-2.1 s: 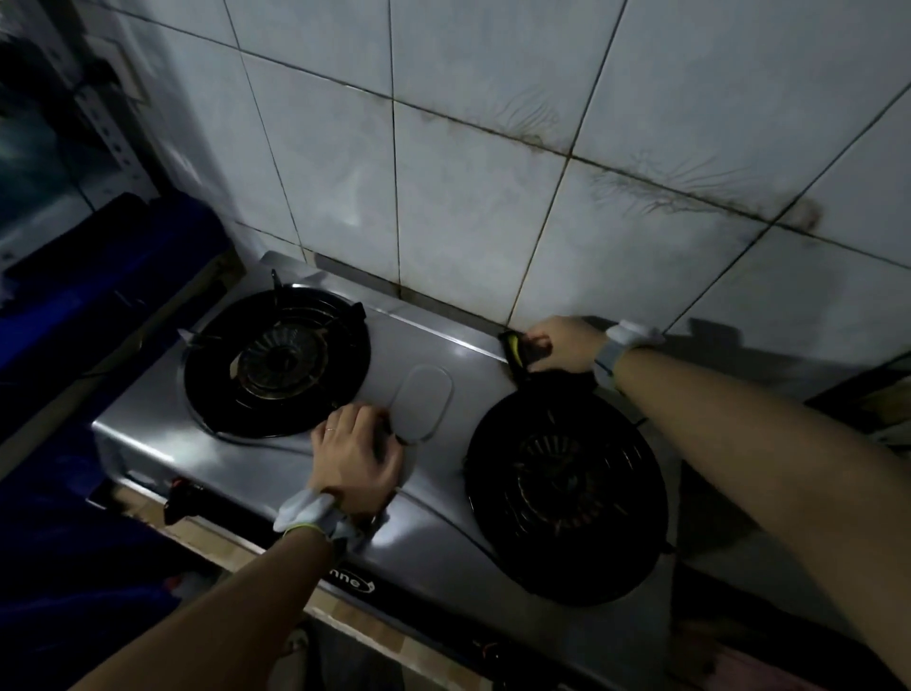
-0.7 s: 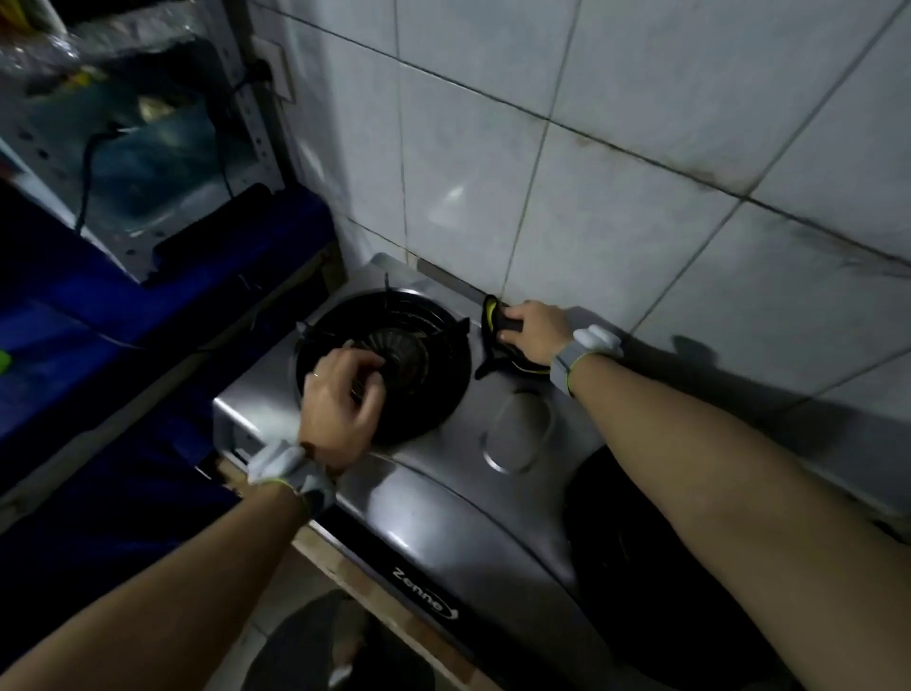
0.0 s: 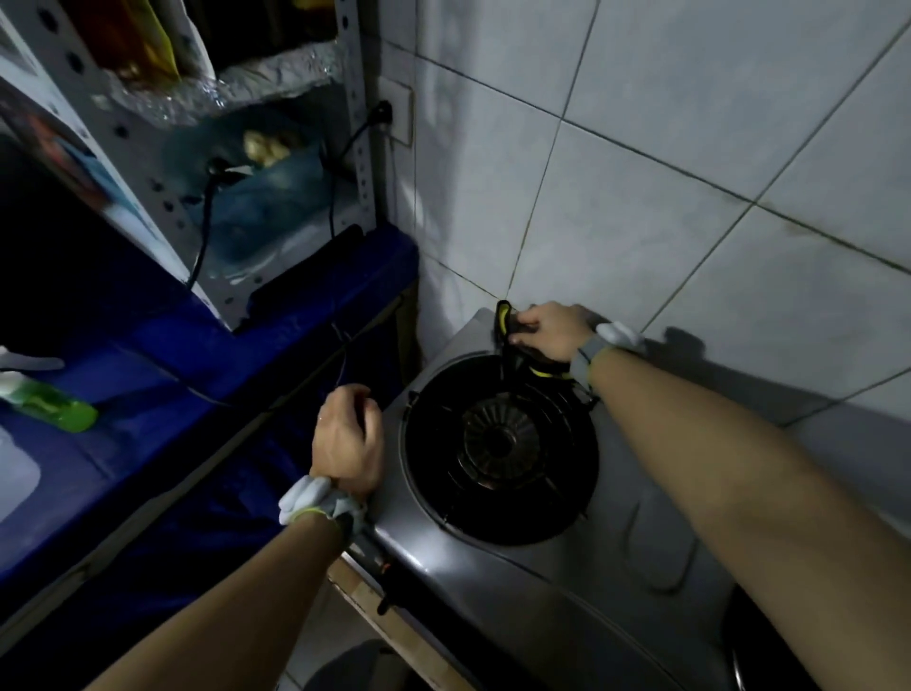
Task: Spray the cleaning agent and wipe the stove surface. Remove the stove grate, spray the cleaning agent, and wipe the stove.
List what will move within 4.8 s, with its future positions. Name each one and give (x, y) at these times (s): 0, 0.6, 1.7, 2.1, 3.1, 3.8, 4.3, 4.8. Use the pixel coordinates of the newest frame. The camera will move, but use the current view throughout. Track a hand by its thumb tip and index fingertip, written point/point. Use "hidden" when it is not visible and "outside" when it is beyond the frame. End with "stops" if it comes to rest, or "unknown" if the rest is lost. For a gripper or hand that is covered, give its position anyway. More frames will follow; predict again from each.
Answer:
dark gray cleaning cloth with yellow underside: (521, 345) (397, 391) (382, 438) (384, 453) (620, 598) (619, 627) (616, 666) (616, 666)
left hand: (369, 402)/(369, 396) (352, 398)/(358, 391) (369, 461)/(365, 420) (375, 459)/(379, 409) (647, 665)/(659, 589) outside/(656, 598) (447, 415)/(444, 382) (413, 393)/(418, 395)
right hand: (510, 337)/(520, 336) (419, 380)/(411, 381) (450, 390)/(446, 374) (455, 431)/(451, 409) outside/(703, 668) outside/(734, 684) (603, 572)/(606, 538) (577, 506)/(581, 509)

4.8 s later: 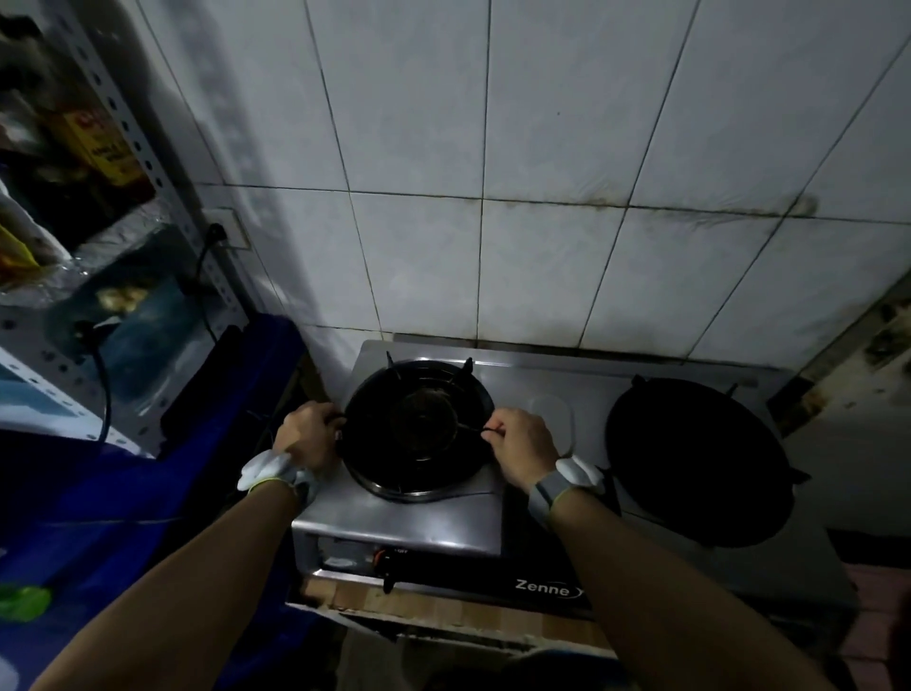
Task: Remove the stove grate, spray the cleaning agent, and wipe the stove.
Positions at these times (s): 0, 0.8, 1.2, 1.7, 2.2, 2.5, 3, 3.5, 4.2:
black round stove grate: (419, 425) (706, 439) (707, 444) stops
green spray bottle with white trigger: (20, 603) (20, 603) (20, 603) (20, 603) (20, 603) (20, 603) (198, 532) (349, 538) (391, 535)
left hand: (338, 420)/(344, 420) (632, 410)/(628, 413) (625, 432)/(628, 428) (514, 476)/(509, 476) (30, 580)/(14, 560) outside (133, 532)/(108, 557) (350, 499)/(357, 497) (398, 452)/(427, 497)
right hand: (486, 431)/(490, 432) (820, 442)/(822, 454) (815, 459)/(817, 449) (539, 442)/(547, 444) (235, 564)/(239, 569) (185, 590)/(183, 593) (181, 592)/(204, 483) (360, 549)/(347, 513) (504, 492)/(502, 481)

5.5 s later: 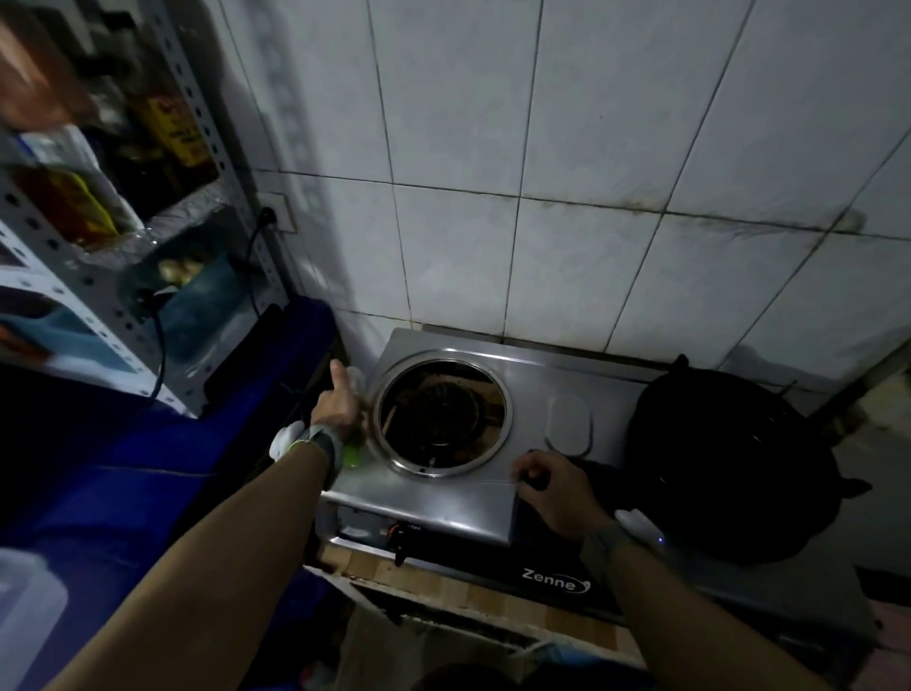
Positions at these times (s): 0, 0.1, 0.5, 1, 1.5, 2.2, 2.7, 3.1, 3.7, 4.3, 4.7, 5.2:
dark gray cleaning cloth with yellow underside: (562, 516) (562, 516) (562, 516) (562, 516) (562, 516) (567, 505) (463, 498) (451, 499) (407, 481) (409, 471) (492, 455) (526, 416)
green spray bottle with white trigger: (353, 425) (344, 440) (345, 506) (218, 468) (57, 512) (68, 514) (77, 515) stops
left hand: (332, 351)/(349, 401) (321, 369)/(341, 422) (336, 411)/(364, 464) (212, 441)/(208, 447) (44, 487)/(35, 506) (67, 449)/(21, 436) (374, 453)/(376, 450) (477, 513)/(468, 479) (437, 489)/(427, 452) (432, 479)/(432, 464) (515, 480)/(499, 449) (552, 440)/(543, 405)
right hand: (521, 490)/(516, 479) (519, 487)/(515, 476) (516, 484)/(514, 474) (425, 493)/(418, 475) (291, 536)/(279, 528) (544, 507)/(554, 481) (440, 503)/(434, 469) (508, 465)/(498, 436) (490, 477)/(509, 438) (490, 475)/(509, 437) (532, 477)/(537, 449) (545, 471)/(551, 447)

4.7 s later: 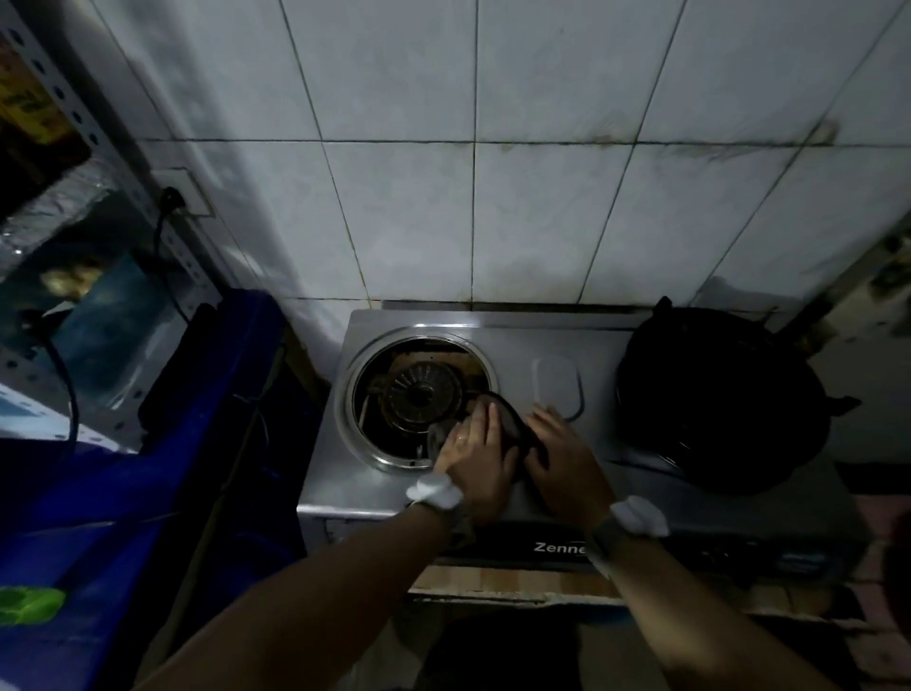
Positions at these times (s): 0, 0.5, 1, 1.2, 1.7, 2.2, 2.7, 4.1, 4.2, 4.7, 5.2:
dark gray cleaning cloth with yellow underside: (484, 435) (510, 388) (482, 450) (502, 396) (502, 379) (486, 366) (499, 441) (335, 465) (342, 433) (340, 429) (407, 321)
left hand: (513, 456)/(488, 425) (543, 406)/(526, 370) (511, 489)/(509, 446) (528, 423)/(515, 395) (515, 402)/(510, 366) (509, 392)/(484, 358) (514, 460)/(514, 437) (358, 463)/(355, 459) (339, 425)/(336, 425) (337, 429)/(335, 422) (427, 338)/(430, 329)
right hand: (530, 450)/(529, 418) (542, 441)/(544, 414) (545, 440)/(555, 415) (540, 440)/(556, 414) (531, 449)/(550, 412) (537, 440)/(559, 410) (534, 438)/(551, 408) (530, 448)/(544, 418) stops

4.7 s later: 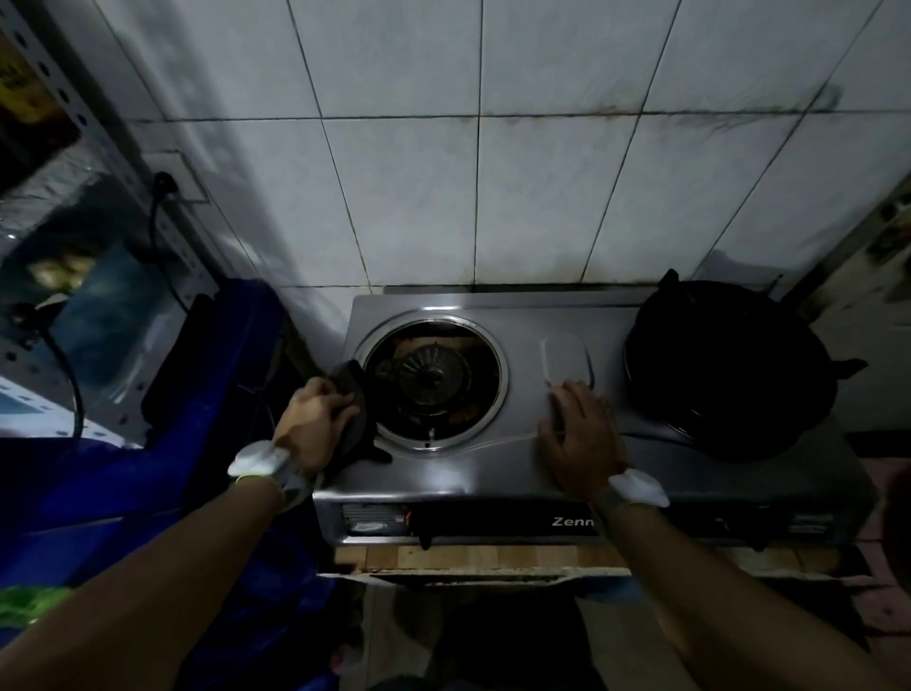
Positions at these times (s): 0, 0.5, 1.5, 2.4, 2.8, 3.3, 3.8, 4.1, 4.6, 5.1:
dark gray cleaning cloth with yellow underside: (349, 416) (412, 303) (508, 343) (361, 369) (419, 460) (526, 372) (427, 459) (356, 442) (366, 340) (476, 307)
left hand: (348, 414)/(345, 408) (433, 321)/(435, 312) (501, 376)/(512, 377) (370, 355)/(363, 359) (438, 449)/(431, 456) (523, 378)/(517, 361) (443, 460)/(441, 450) (377, 444)/(374, 431) (362, 344)/(363, 348) (473, 335)/(479, 330)
right hand: (543, 421)/(555, 399) (543, 424)/(555, 393) (544, 423)/(556, 392) (547, 421)/(557, 400) (547, 423)/(556, 399) (564, 413)/(564, 395) (547, 430)/(552, 399) stops

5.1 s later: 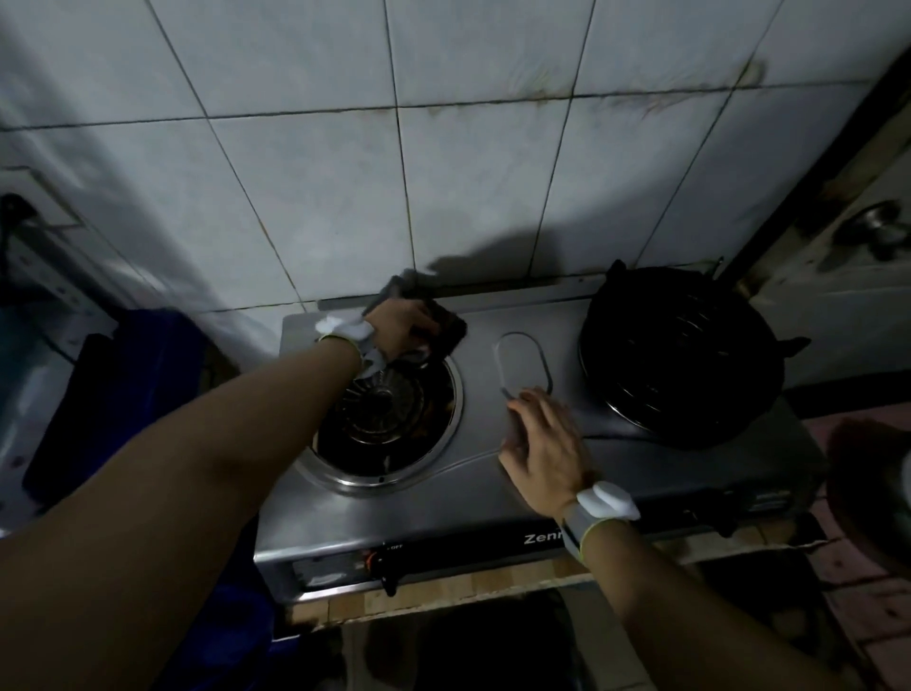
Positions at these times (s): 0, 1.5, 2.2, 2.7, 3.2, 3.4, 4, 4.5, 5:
dark gray cleaning cloth with yellow underside: (420, 319) (389, 489) (429, 462) (456, 415) (545, 459) stops
black round stove grate: (682, 353) (682, 353) (682, 353) (682, 353) (682, 353) (676, 352) (631, 330) (393, 369) (376, 406)
left hand: (421, 348)/(427, 341) (408, 501)/(402, 487) (451, 487)/(443, 461) (503, 424)/(483, 402) (601, 386)/(583, 376) (627, 363)/(614, 340) (567, 338)/(560, 335) (303, 397)/(304, 396) (285, 429)/(283, 426)
right hand: (507, 441)/(513, 408) (509, 445)/(513, 416) (520, 432)/(521, 405) (542, 434)/(528, 401) (684, 343)/(670, 331) (734, 336)/(738, 324) (745, 327)/(766, 338) (489, 356)/(490, 356) (457, 390)/(453, 391)

